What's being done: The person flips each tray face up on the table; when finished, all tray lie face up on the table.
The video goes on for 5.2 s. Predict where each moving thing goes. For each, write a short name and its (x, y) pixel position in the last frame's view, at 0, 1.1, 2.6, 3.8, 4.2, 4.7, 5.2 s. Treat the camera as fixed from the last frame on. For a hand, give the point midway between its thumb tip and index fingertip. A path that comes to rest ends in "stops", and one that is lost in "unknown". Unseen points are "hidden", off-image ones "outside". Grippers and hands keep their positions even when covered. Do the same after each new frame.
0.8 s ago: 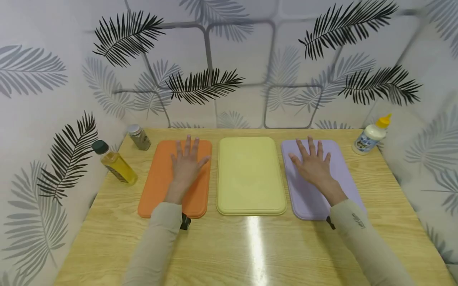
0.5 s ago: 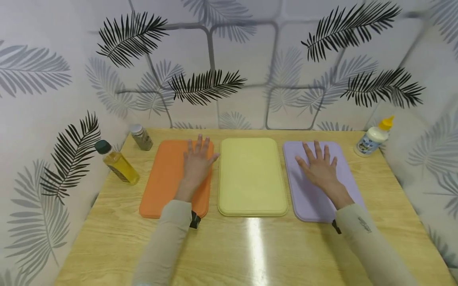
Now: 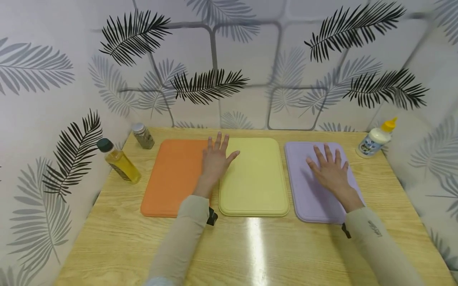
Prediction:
purple tray: (323, 180) (323, 180) (323, 180) (330, 176) (332, 175) stops
left hand: (234, 143) (280, 154) (298, 181) (300, 180) (301, 183) (314, 199) (315, 202)
right hand: (306, 151) (317, 157) (327, 165) (348, 154) (349, 150) (349, 147) (346, 139)

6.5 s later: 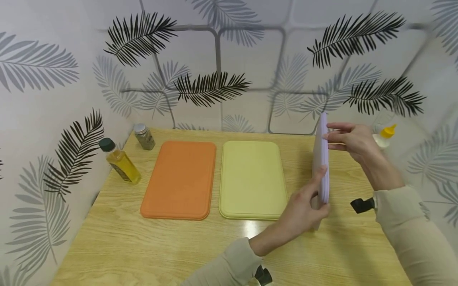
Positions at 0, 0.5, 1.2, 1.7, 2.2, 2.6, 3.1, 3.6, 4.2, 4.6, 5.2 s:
purple tray: (321, 163) (318, 164) (316, 172) (317, 173) (319, 178) (321, 185) (327, 182) (331, 181) stops
left hand: (320, 182) (317, 184) (297, 179) (294, 179) (294, 173) (289, 169) (290, 172) (293, 175) (291, 180) (291, 180) (258, 165)
right hand: (319, 131) (314, 132) (323, 165) (329, 185) (331, 188) (337, 191) (349, 186) (352, 181) (353, 184) (354, 184) (325, 172)

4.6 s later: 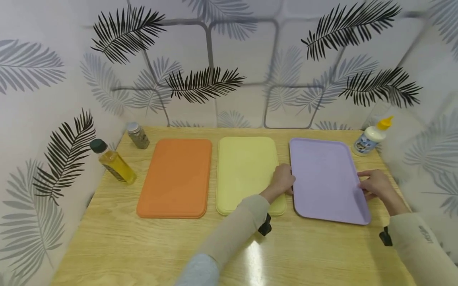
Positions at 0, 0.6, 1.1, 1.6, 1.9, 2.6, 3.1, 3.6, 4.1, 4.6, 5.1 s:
yellow tray: (249, 175) (249, 175) (249, 175) (249, 175) (249, 175) (250, 174) (251, 172) (253, 171) (254, 171) (253, 169) (252, 166)
left hand: (287, 175) (254, 162) (230, 172) (230, 175) (231, 176) (231, 176) (231, 175) (234, 186) (237, 201) (237, 201) (242, 202)
right hand: (351, 178) (321, 167) (280, 163) (270, 168) (270, 167) (276, 164) (277, 158) (277, 154) (277, 152) (275, 146) (267, 136)

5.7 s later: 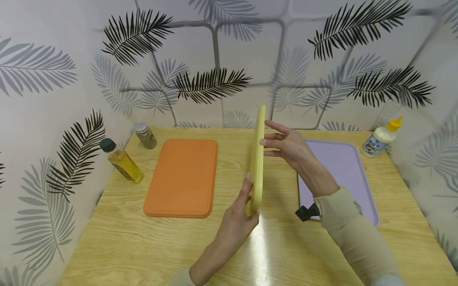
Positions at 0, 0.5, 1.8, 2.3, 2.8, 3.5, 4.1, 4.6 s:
yellow tray: (256, 163) (252, 161) (249, 178) (252, 183) (257, 181) (258, 177) stops
left hand: (253, 191) (253, 189) (216, 167) (220, 170) (227, 174) (226, 167) stops
right hand: (261, 133) (260, 134) (276, 177) (283, 177) (286, 173) (286, 171) (287, 174) (292, 174)

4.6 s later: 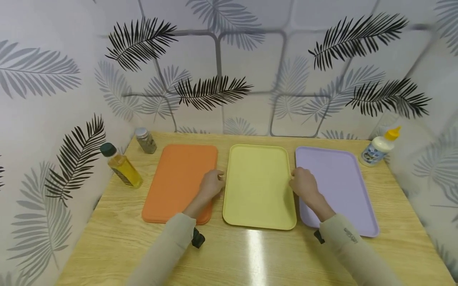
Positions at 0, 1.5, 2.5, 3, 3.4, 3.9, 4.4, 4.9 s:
left hand: (225, 174) (171, 180) (172, 177) (170, 181) (171, 199) (171, 208) (173, 210) (176, 214)
right hand: (292, 181) (208, 173) (213, 171) (214, 166) (216, 164) (215, 161) (211, 156) (205, 152)

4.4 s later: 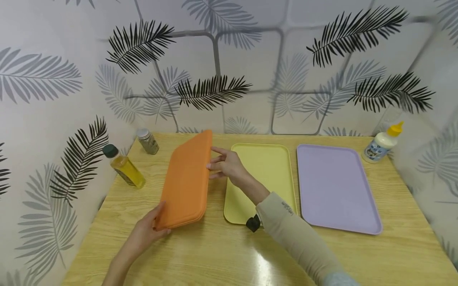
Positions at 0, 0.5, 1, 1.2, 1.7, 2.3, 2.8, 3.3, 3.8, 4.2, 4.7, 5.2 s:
orange tray: (187, 180) (186, 179) (186, 174) (186, 173) (187, 173) (183, 174) (178, 175) (173, 179) (178, 176) (180, 187) (182, 187) (186, 182)
left hand: (174, 210) (178, 213) (180, 206) (182, 202) (183, 201) (167, 193) (149, 189) (139, 192) (141, 185) (152, 178) (157, 175) (161, 176)
right hand: (212, 156) (205, 152) (201, 147) (199, 145) (196, 143) (208, 177) (210, 178) (210, 180) (215, 177) (218, 182) (217, 180) (217, 174)

